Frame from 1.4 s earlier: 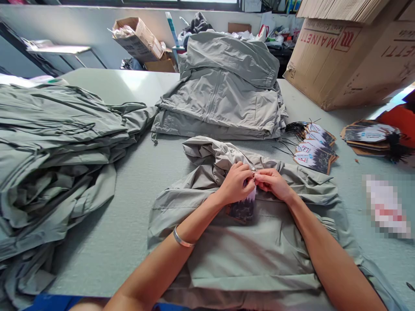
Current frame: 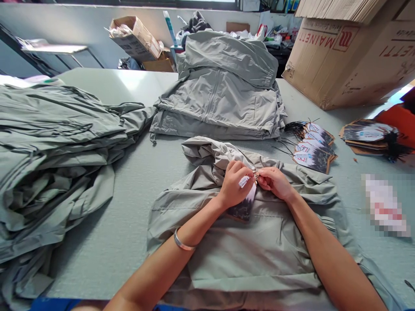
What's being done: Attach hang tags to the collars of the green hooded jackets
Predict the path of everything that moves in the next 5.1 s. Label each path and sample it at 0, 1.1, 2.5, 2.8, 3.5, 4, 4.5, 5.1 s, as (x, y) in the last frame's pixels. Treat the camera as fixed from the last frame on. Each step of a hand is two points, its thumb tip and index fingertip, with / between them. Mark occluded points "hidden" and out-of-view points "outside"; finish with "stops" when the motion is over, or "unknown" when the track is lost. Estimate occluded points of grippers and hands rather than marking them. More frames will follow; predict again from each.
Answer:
left hand: (254, 177)/(254, 179) (252, 175)/(254, 178) (253, 174)/(252, 179) (253, 174)/(251, 181) (253, 176)/(248, 183) (256, 176)/(252, 181) (256, 176)/(252, 184) (256, 178)/(246, 184)
right hand: (258, 173)/(263, 182) (256, 171)/(259, 182) (254, 177)/(253, 175) (254, 175)/(255, 176) (256, 180)/(259, 183) stops

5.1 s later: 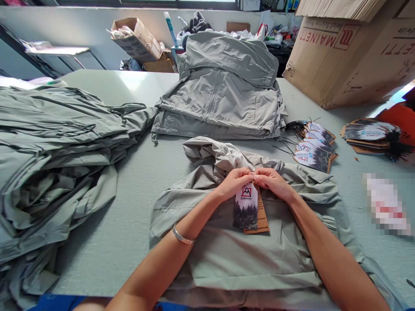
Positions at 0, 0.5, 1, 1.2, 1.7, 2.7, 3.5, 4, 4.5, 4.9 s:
green hooded jacket: (248, 233) (248, 233) (248, 233) (248, 233) (248, 233) (248, 233) (241, 244) (243, 245) (241, 261) (233, 287)
forest-print hang tag with string: (248, 207) (250, 207) (252, 207) (252, 207) (252, 206) (255, 194) (255, 194) (255, 194) (253, 210) (250, 232)
left hand: (256, 177)/(247, 184) (254, 175)/(244, 182) (255, 176)/(246, 183) (255, 177)/(246, 183) (255, 174)/(245, 181) (234, 162)/(236, 154) (215, 166)/(221, 164) (193, 204)/(190, 182) (181, 223)/(179, 217) (162, 239)/(162, 236)
right hand: (253, 177)/(258, 184) (255, 175)/(258, 183) (257, 171)/(255, 173) (256, 172)/(256, 174) (257, 173)/(260, 178) (281, 152)/(272, 159) (268, 174)/(270, 164) (277, 207)/(274, 184) (284, 206)/(279, 200) (291, 234)/(283, 224)

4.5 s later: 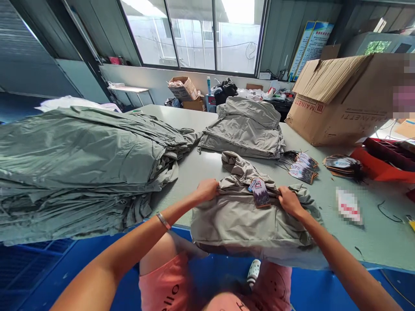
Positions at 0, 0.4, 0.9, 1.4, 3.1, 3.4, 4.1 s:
green hooded jacket: (252, 216) (248, 219) (240, 176) (247, 112) (246, 124) stops
green hooded jacket: (91, 145) (91, 145) (91, 145) (91, 145) (79, 156) (99, 152) (244, 215)
forest-print hang tag with string: (260, 193) (258, 199) (253, 147) hidden hidden hidden hidden
left hand: (217, 194)/(216, 192) (212, 194)/(211, 194) (206, 145)/(203, 147) (221, 109)/(220, 99) (165, 155)/(158, 149) (154, 157)/(151, 157) (279, 223)/(282, 225)
right hand: (279, 196)/(277, 194) (283, 208)/(278, 203) (277, 161)/(275, 160) (256, 108)/(257, 100) (180, 131)/(181, 133) (190, 118)/(194, 119) (296, 180)/(295, 180)

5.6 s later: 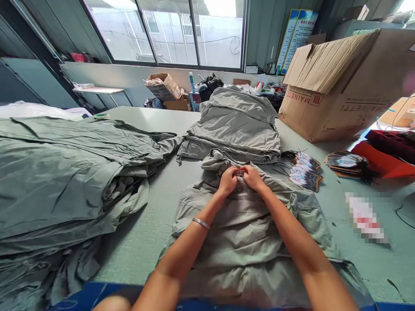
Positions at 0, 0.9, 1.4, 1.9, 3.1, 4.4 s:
green hooded jacket: (246, 232) (241, 223) (243, 224) (243, 224) (239, 225) (253, 226)
left hand: (231, 177)/(238, 171) (239, 184)/(238, 179) (240, 184)/(241, 188) (241, 187)/(242, 190) (242, 189)/(243, 190) (248, 189)/(252, 190)
right hand: (248, 174)/(241, 172) (246, 172)/(245, 172) (241, 177)/(246, 176) (242, 177)/(245, 174) (249, 178)/(244, 177) (267, 194)/(264, 190)

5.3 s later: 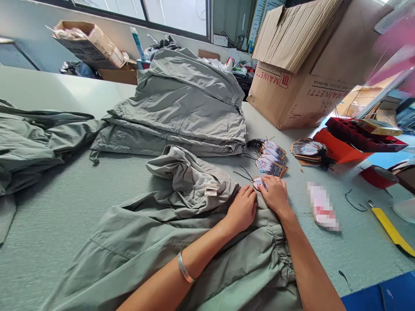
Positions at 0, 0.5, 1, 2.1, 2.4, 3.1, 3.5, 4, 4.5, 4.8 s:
green hooded jacket: (195, 238) (195, 238) (195, 238) (195, 238) (195, 238) (192, 261) (194, 270) (198, 264) (191, 260) (191, 260)
forest-print hang tag with string: (262, 184) (267, 188) (279, 188) (232, 263) (231, 266) (232, 261) (222, 257) (222, 259) (217, 258) (221, 259)
left hand: (254, 204)/(259, 197) (255, 206)/(259, 199) (257, 196)/(260, 190) (233, 234)/(234, 243) (234, 234)/(229, 246) (202, 197)/(210, 185) (216, 217)/(216, 220) (208, 205)/(209, 204) (205, 203)/(206, 205) (206, 200)/(204, 203)
right hand: (261, 184)/(261, 179) (262, 191)/(267, 182) (270, 182)/(276, 182) (225, 222)/(225, 222) (223, 218)/(228, 220) (231, 205)/(231, 199) (219, 199)/(221, 194) (211, 211)/(215, 207) (209, 210)/(214, 207) (209, 216)/(216, 215)

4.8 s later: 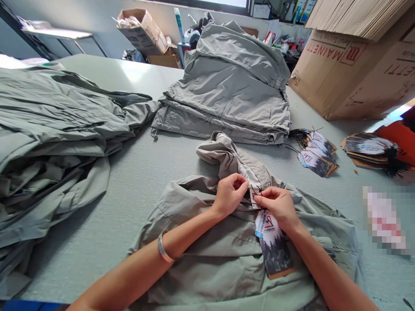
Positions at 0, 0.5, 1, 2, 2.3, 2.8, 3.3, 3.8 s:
forest-print hang tag with string: (274, 244) (273, 244) (274, 225) (263, 204) stops
left hand: (249, 183)/(246, 186) (255, 185)/(254, 193) (259, 173)/(255, 177) (265, 167)/(266, 167) (265, 168)/(267, 167) (270, 176)/(273, 175) (268, 178)/(266, 176) (263, 179)/(263, 177)
right hand: (252, 199)/(258, 199) (251, 194)/(255, 196) (262, 181)/(258, 183) (261, 173)/(260, 170) (261, 174)/(262, 172) (269, 174)/(267, 171) (278, 169)/(278, 170) (287, 164)/(286, 165)

